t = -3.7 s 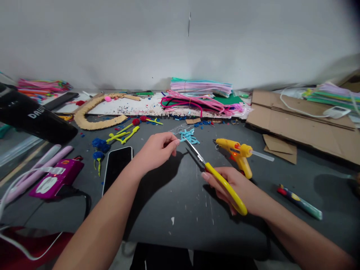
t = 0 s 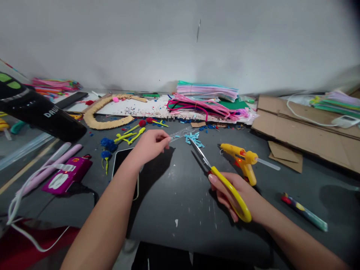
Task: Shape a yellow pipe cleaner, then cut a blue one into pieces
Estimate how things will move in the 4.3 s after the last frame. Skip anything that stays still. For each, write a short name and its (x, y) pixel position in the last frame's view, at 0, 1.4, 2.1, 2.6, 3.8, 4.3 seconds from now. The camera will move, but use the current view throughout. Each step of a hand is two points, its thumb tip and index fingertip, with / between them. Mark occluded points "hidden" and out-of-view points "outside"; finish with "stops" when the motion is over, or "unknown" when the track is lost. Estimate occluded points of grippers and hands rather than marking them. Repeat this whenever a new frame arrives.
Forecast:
scissors with yellow and red handles: (216, 173) (214, 174) (219, 165) (219, 180) (203, 178) (203, 177)
short light blue pipe cleaner: (174, 138) hidden (180, 140) (179, 200) (175, 207) (175, 201)
left hand: (171, 139)/(169, 143) (180, 126)/(181, 128) (176, 140)/(177, 141) (178, 199)/(180, 195) (173, 205)/(178, 204) (172, 202)/(177, 196)
right hand: (208, 177)/(214, 193) (206, 176)/(213, 191) (212, 175)/(219, 185) (212, 189)/(220, 190) (201, 186)/(210, 186) (202, 185)/(210, 186)

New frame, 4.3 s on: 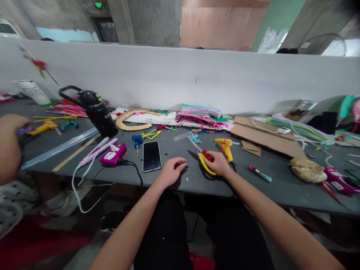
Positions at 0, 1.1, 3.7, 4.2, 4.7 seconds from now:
scissors with yellow and red handles: (202, 154) (216, 153) hidden hidden (210, 161)
short light blue pipe cleaner: (186, 166) (187, 144) (195, 152) (184, 147) (184, 147)
left hand: (185, 165)/(187, 164) (188, 146)/(186, 146) (193, 151)/(194, 154) (183, 147)/(184, 149) (180, 148)/(182, 149)
right hand: (202, 158)/(207, 161) (214, 159)/(217, 158) unknown

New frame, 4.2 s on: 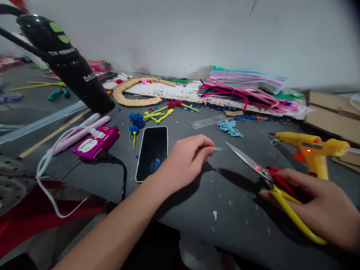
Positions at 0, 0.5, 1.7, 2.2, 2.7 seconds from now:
left hand: (216, 149)/(216, 153) (209, 149)/(211, 152) stops

